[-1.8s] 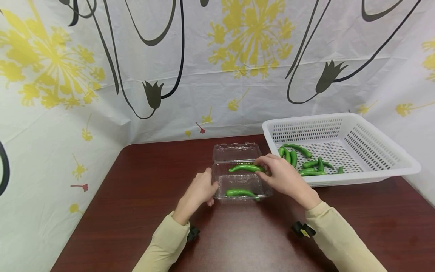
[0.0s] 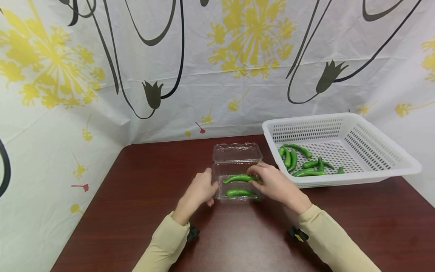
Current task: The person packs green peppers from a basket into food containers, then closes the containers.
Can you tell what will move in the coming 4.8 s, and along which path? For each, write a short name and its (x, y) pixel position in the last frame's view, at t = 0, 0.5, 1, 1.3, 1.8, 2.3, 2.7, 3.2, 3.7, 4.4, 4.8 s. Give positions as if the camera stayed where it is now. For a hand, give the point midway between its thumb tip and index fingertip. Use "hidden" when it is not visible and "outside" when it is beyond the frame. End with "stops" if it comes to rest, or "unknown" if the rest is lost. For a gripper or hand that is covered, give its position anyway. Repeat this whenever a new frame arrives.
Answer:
curved green pepper: (240, 178) (240, 181) (238, 185) stops
right hand: (252, 179) (251, 181) (250, 186) (250, 186) (249, 186) (249, 186) (250, 186) (250, 186) (252, 178) (258, 169) (261, 166)

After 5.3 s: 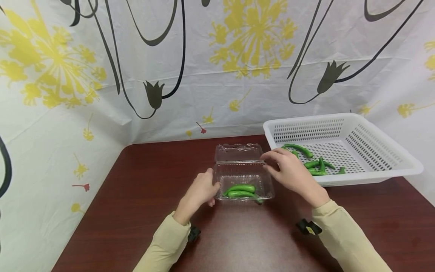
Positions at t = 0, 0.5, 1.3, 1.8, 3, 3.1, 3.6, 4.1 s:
right hand: (267, 163) (273, 159) (278, 158) (281, 157) (290, 159) (291, 159) (291, 161) (293, 163)

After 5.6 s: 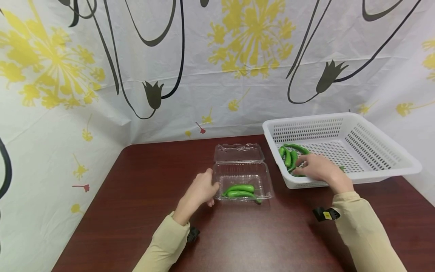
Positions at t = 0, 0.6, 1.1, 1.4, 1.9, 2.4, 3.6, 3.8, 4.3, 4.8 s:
right hand: (297, 170) (301, 176) (305, 179) (304, 179) (309, 177) (314, 179) (323, 183) stops

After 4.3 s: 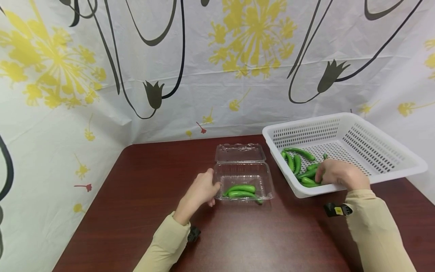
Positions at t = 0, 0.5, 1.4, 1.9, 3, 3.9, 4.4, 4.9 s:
green pepper with stem: (308, 181) (309, 178) (312, 173) (313, 170) (310, 160) (307, 157) (303, 158) (298, 160)
right hand: (324, 184) (321, 182) (323, 175) (323, 172) (322, 164) (317, 160) (314, 161) (308, 163)

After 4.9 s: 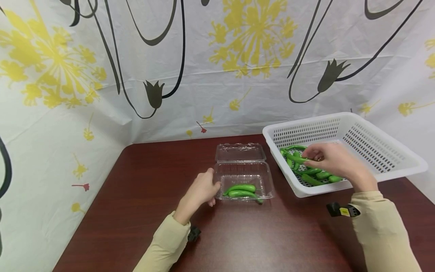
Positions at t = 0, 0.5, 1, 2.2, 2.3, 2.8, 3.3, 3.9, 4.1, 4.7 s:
green pepper with stem: (298, 159) (296, 160) (294, 160) (288, 157) (287, 157) (282, 157) (278, 157) (275, 158) (273, 159) (269, 160)
right hand: (308, 162) (305, 163) (303, 163) (299, 160) (298, 160) (293, 160) (289, 161) (286, 162) (285, 162) (281, 163)

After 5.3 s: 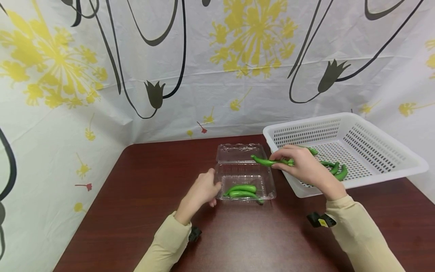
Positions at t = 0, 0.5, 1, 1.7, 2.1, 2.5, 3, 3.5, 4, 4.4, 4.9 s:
green pepper with stem: (265, 162) (261, 164) (257, 168) (253, 172) (251, 175) (248, 178) (246, 180) stops
right hand: (276, 164) (272, 166) (268, 169) (263, 173) (261, 175) (258, 178) (255, 181) stops

